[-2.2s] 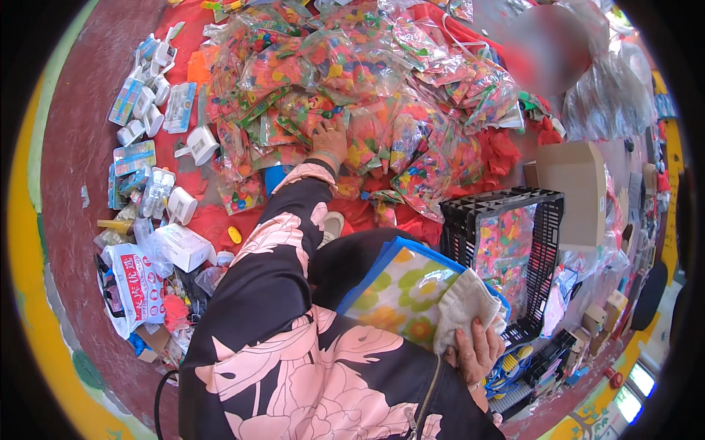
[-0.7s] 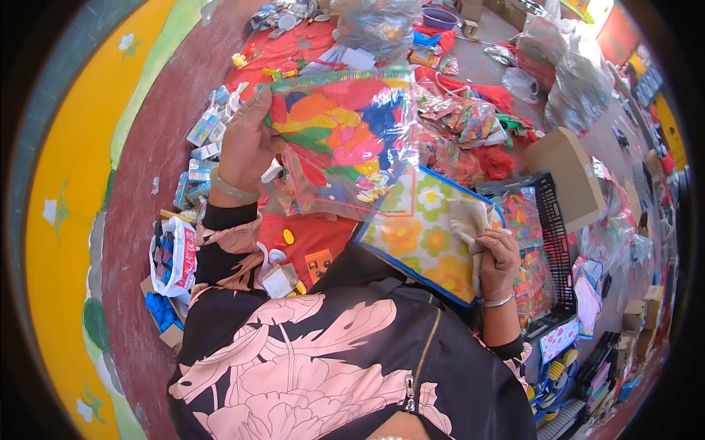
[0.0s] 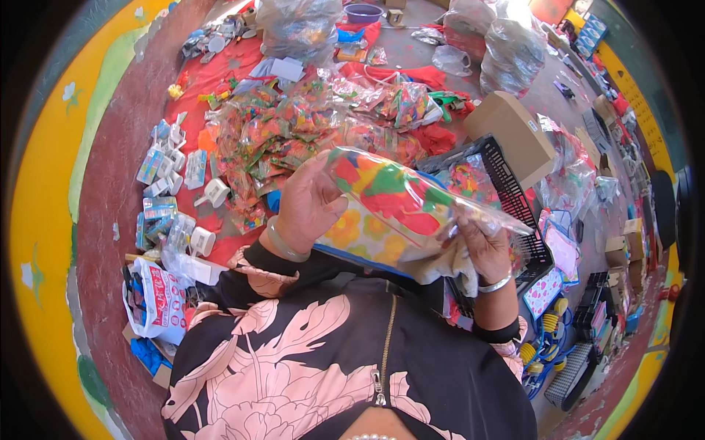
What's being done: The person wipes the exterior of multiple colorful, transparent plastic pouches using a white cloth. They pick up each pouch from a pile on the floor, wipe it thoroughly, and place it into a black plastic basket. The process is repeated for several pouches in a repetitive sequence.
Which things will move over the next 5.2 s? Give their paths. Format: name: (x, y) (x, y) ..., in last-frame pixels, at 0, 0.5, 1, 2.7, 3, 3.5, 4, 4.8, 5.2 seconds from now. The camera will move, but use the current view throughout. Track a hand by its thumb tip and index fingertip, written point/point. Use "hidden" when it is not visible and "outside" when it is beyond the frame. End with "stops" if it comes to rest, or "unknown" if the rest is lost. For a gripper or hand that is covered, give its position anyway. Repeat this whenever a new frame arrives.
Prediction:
white cloth: (449, 264) (463, 279) (457, 278) (405, 180) (452, 212) (417, 276) (482, 254) (388, 142) (375, 183)
clear pouch of colorful balloons: (408, 200) (421, 206) (413, 206) (377, 221) (384, 221) (407, 214) (420, 171) (366, 213) (376, 214)
left hand: (316, 153)/(344, 146) (356, 199)/(370, 186) (354, 174)/(359, 161) (342, 183)/(342, 176) (343, 183)/(343, 175) (400, 186)/(406, 182) (316, 142)/(356, 141) (332, 201)/(337, 199) (326, 206)/(332, 206)
right hand: (460, 221)/(451, 206) (465, 245)/(457, 233) (464, 226)/(454, 213) (402, 209)/(412, 187) (464, 223)/(463, 214) (401, 219)/(419, 212) (460, 160)/(446, 145) (388, 197)/(377, 173) (370, 220)/(370, 198)

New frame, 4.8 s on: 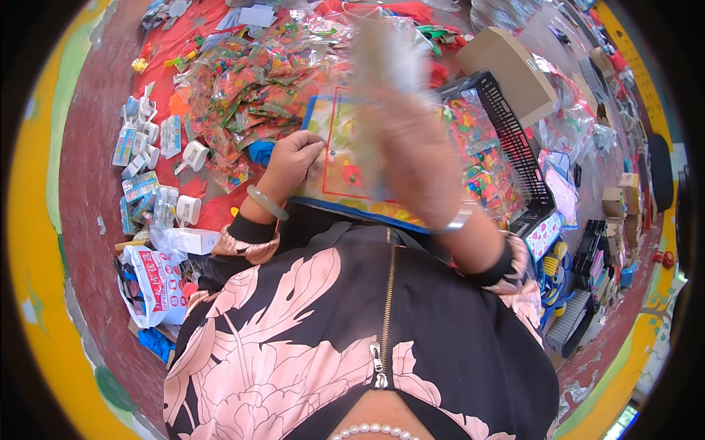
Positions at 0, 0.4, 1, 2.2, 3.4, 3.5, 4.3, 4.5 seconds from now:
white cloth: (388, 71) (369, 121) (486, 174) (516, 161) (417, 84) (380, 124) (398, 130) (399, 130)
clear pouch of colorful balloons: (358, 154) (370, 154) (373, 151) (471, 135) hidden hidden hidden hidden
floral mat with blue trim: (358, 170) (358, 170) (358, 170) (372, 163) (378, 166) (363, 173) stops
left hand: (321, 145)/(326, 143) (315, 151)/(321, 150) (316, 147)/(321, 146) (334, 144)/(326, 151) (344, 146)/(340, 147) (327, 140)/(329, 144) (315, 111)/(309, 106) (294, 123)/(285, 122)
right hand: (390, 138)/(376, 109) (366, 163)/(365, 138) (502, 160)/(495, 152) (531, 135)/(526, 134) (448, 117)/(440, 104) (413, 149)/(403, 136) (424, 153)/(415, 139) (425, 153)/(416, 139)

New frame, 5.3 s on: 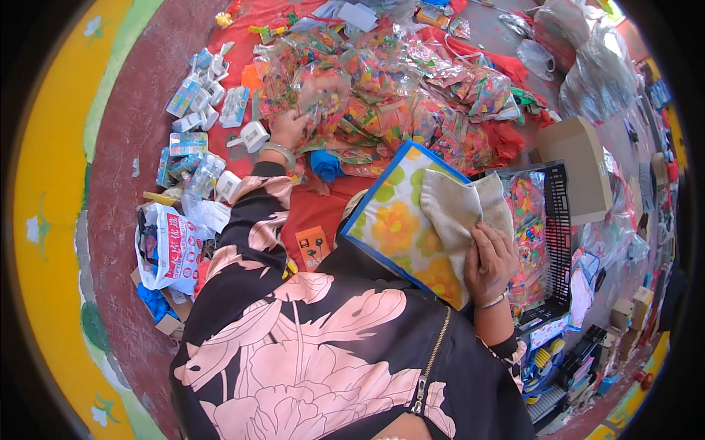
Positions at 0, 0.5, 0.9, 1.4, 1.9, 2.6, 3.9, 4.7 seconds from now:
white cloth: (463, 211) (489, 222) (524, 259) (480, 239) (496, 214) (408, 221) (507, 213) (593, 277)
clear pouch of colorful balloons: (319, 101) (398, 112) (443, 205) (409, 219) (421, 243) (442, 234) (435, 237) (496, 255)
left hand: (307, 117)/(308, 120) (349, 95)/(376, 84) (418, 216)/(429, 210) (396, 260)/(405, 258) (372, 235)/(375, 241) (385, 214)/(393, 213) (393, 217)/(397, 215) (392, 237)/(415, 235)
right hand: (478, 242)/(478, 230) (512, 240)/(513, 231) (547, 260)/(547, 249) (472, 266)/(498, 248) (499, 238)/(502, 218) (414, 251)/(414, 225) (486, 195)/(493, 171) (573, 304)/(577, 294)

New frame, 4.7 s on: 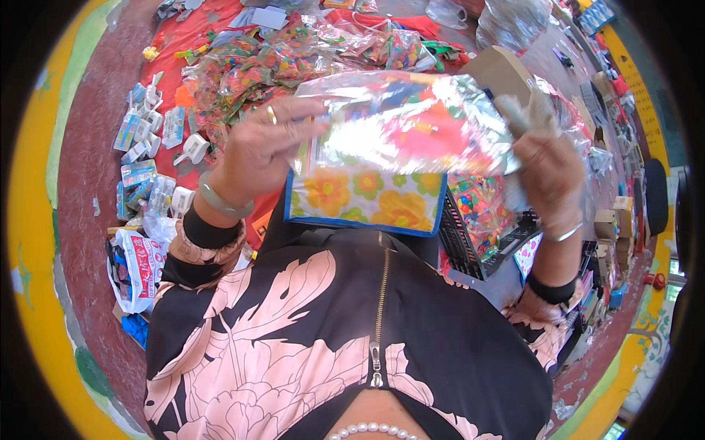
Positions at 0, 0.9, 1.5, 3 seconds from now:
white cloth: (527, 126) (327, 148) (436, 134) (536, 215)
clear pouch of colorful balloons: (405, 124) (379, 166) (376, 172) (518, 140)
left hand: (306, 140)/(322, 128) (304, 189)/(322, 183) (303, 185)/(320, 180) (451, 60)/(454, 65)
right hand: (521, 162)/(517, 147) (353, 181)/(348, 158) (443, 167)/(450, 157) (557, 178)/(555, 176)

